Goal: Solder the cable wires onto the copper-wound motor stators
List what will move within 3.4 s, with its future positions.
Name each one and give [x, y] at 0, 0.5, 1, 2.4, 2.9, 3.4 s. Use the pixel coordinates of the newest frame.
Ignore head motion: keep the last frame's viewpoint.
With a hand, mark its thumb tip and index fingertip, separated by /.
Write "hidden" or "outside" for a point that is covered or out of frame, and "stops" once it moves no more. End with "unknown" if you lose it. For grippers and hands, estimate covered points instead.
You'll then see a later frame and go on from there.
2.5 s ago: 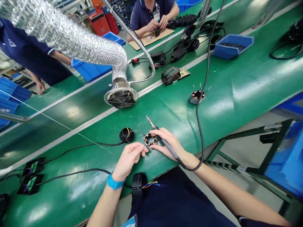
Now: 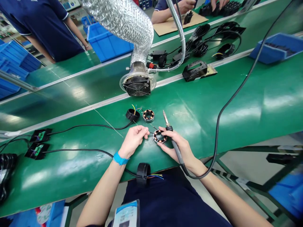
copper-wound motor stator: [160, 136] [160, 136] [159, 133] hidden hidden [153, 124]
corded soldering iron: [173, 140] [172, 140] [172, 137] hidden hidden [176, 128]
coiled black power cable bundle: [6, 173] [6, 173] [6, 173] outside outside outside
left hand: [152, 127]/[150, 134] [155, 122]/[152, 130] [141, 129]/[146, 136] [8, 189]/outside outside [45, 138]/[34, 142]

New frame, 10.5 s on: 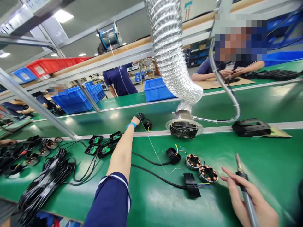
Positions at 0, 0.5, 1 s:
corded soldering iron: [245, 192] [249, 199] [249, 202]
black cable with round motor cap: [140, 117] [122, 104] outside
left hand: [143, 118]/[140, 118] [120, 105]/[121, 108] [31, 106]/[20, 97]

